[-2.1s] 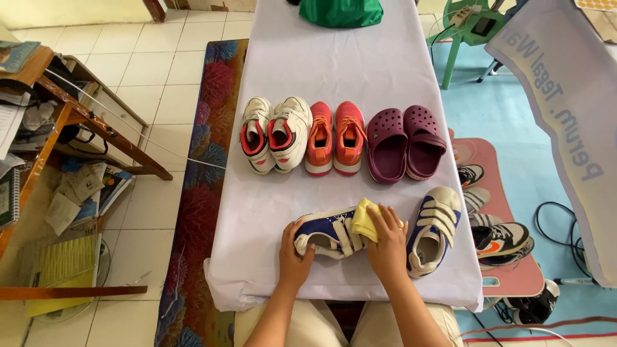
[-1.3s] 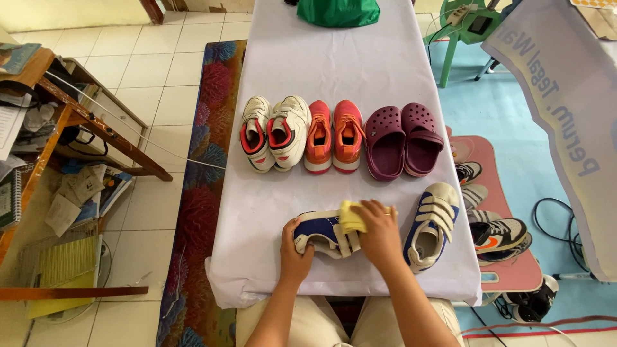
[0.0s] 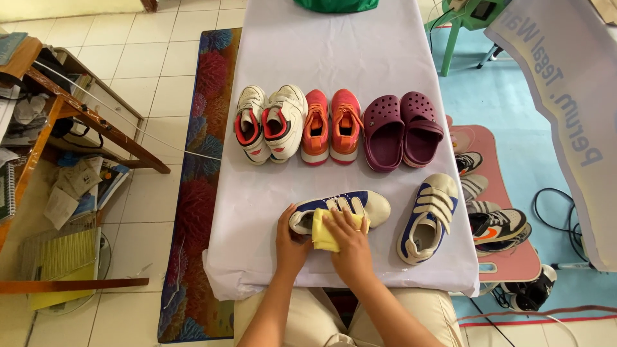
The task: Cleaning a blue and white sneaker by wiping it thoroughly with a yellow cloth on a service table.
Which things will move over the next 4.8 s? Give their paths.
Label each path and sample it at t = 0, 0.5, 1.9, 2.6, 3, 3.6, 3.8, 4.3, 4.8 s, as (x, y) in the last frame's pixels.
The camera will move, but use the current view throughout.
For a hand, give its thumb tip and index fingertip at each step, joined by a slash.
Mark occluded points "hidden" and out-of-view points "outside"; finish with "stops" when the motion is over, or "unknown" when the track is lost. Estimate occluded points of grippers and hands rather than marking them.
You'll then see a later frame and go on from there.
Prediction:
blue and white velcro sneaker: (339, 210) (337, 213) (335, 216) (330, 222) (333, 209) (328, 216) (326, 217) (327, 213) (326, 218)
yellow cloth: (330, 229) (380, 217) (359, 228) (364, 220) (305, 233) (357, 219) (360, 217) (302, 252) (367, 217)
left hand: (320, 232)/(296, 208) (323, 232)/(293, 208) (309, 231)/(295, 221) (287, 227)/(291, 230) (279, 227)/(288, 219) (282, 228)/(291, 218) (281, 227)/(291, 217) (278, 226)/(286, 224) (280, 227)/(290, 214)
right hand: (338, 242)/(321, 218) (387, 233)/(380, 209) (363, 234)/(361, 216) (372, 233)/(369, 208) (314, 245)/(295, 222) (367, 235)/(363, 206) (368, 235)/(367, 205) (309, 266)/(291, 243) (379, 224)/(373, 204)

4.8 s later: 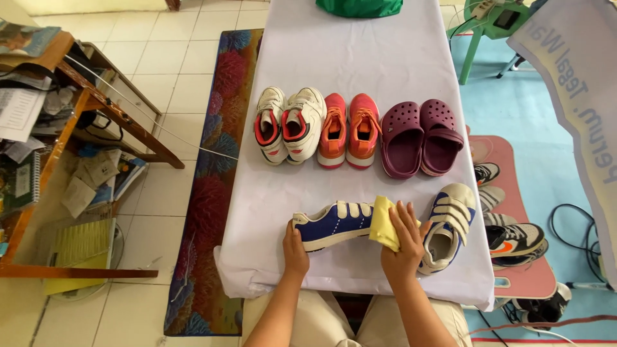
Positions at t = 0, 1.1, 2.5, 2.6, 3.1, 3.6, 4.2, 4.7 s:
blue and white velcro sneaker: (341, 223) (343, 224) (346, 226) (345, 226) (347, 227) (355, 218) stops
yellow cloth: (385, 224) (394, 235) (384, 233) (384, 234) (380, 230) (385, 232) (402, 225) (375, 210)
left hand: (295, 229)/(304, 216) (298, 229)/(304, 216) (329, 258)/(304, 215) (317, 244)/(300, 215) (299, 227)/(305, 234) (333, 247)/(317, 217) stops
right hand: (396, 232)/(392, 211) (401, 248)/(409, 225) (388, 249)/(390, 222) (388, 250)/(390, 223) (385, 245)/(388, 218) (388, 242)/(392, 220) (403, 233)/(417, 213) (376, 221)/(374, 196)

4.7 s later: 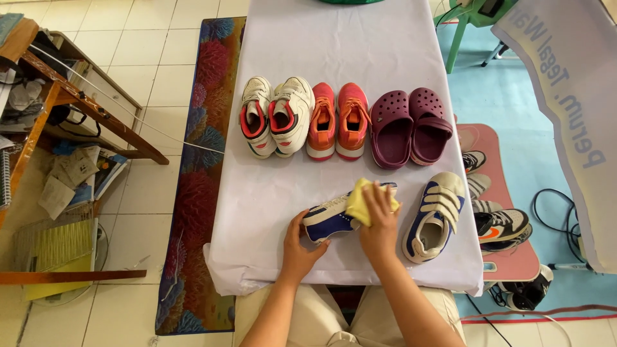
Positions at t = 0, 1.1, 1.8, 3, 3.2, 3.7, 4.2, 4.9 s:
blue and white velcro sneaker: (344, 213) (334, 215) (328, 225) (328, 218) stops
yellow cloth: (365, 201) (398, 209) (361, 213) (367, 247) (389, 234) (360, 219) (295, 261) (356, 210)
left hand: (329, 242)/(307, 210) (302, 232)/(288, 209) (302, 234)/(284, 207) (315, 240)/(287, 210) (310, 240)/(285, 208) (284, 225)/(284, 215) (273, 225)/(284, 215) (273, 225)/(284, 215)
right hand: (367, 212)/(364, 187) (397, 222)/(407, 196) (366, 234)/(363, 200) (381, 264)/(365, 235) (396, 248)/(393, 221) (368, 240)/(364, 207) (302, 270)/(281, 256) (362, 223)/(354, 196)

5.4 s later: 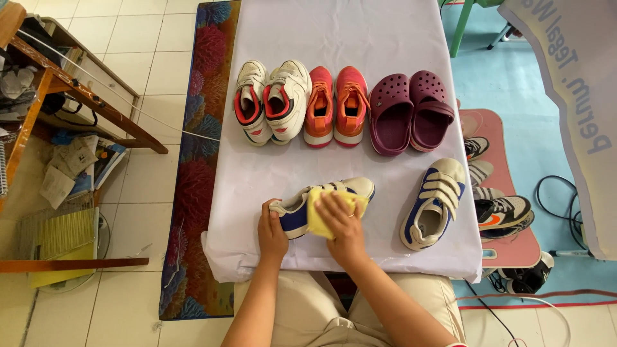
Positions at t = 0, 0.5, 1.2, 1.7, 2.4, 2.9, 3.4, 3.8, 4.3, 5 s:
yellow cloth: (328, 212) (327, 217) (317, 249) (368, 196) (334, 224) (301, 239) (362, 199) (309, 217) (319, 236) (338, 202)
right hand: (333, 223)/(315, 203) (339, 229)/(321, 207) (325, 255)/(304, 244) (375, 211)/(377, 184) (334, 232)/(325, 213) (303, 252)/(292, 234) (373, 217)/(366, 190) (314, 228)/(298, 210) (319, 239)/(312, 230) (338, 209)/(328, 192)

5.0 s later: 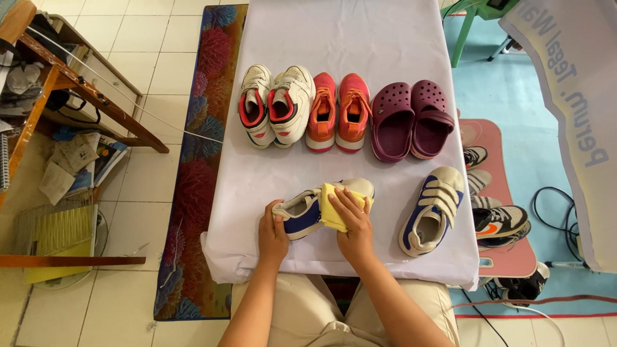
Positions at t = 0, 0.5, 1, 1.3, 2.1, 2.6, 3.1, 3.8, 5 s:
yellow cloth: (338, 207) (341, 235) (335, 215) (338, 222) (343, 243) (338, 243) (339, 234) (337, 248) (354, 239)
right hand: (339, 214)/(329, 197) (336, 238)/(331, 232) (333, 220)/(329, 203) (334, 226)/(328, 211) (339, 249)/(334, 233) (327, 253)/(324, 238) (332, 240)/(328, 225) (334, 254)/(325, 243) (348, 240)/(349, 229)

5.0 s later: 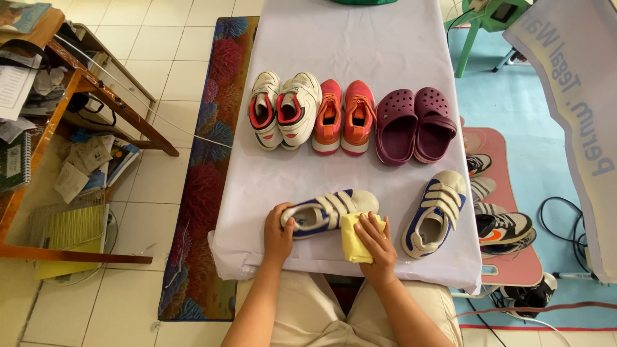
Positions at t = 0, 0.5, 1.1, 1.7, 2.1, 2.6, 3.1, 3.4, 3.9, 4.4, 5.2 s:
blue and white velcro sneaker: (330, 212) (331, 215) (339, 203) (341, 200) (341, 201) (341, 200) (341, 201) (340, 205) (341, 209) (345, 206) (339, 211)
yellow cloth: (358, 237) (355, 231) (360, 231) (359, 228) (360, 230) (350, 234) (349, 225) (345, 201) (343, 198) (311, 216) (384, 206)
left hand: (291, 217)/(293, 206) (283, 211)/(287, 218) (299, 211)/(292, 197) (303, 221)/(296, 196) (304, 220)/(295, 196) (305, 220)/(294, 197) (304, 221)/(294, 196) (308, 225)/(298, 197) (319, 225)/(297, 197) (315, 231)/(295, 200) (315, 229)/(286, 197)
right hand: (352, 239)/(353, 228) (354, 232)/(352, 216) (360, 230)/(359, 216) (358, 230)/(359, 214) (356, 234)/(359, 220) (348, 240)/(346, 227) (341, 230)/(342, 215) (340, 206)/(337, 191) (350, 206)/(335, 191) (309, 232)/(298, 219) (386, 213)/(394, 197)

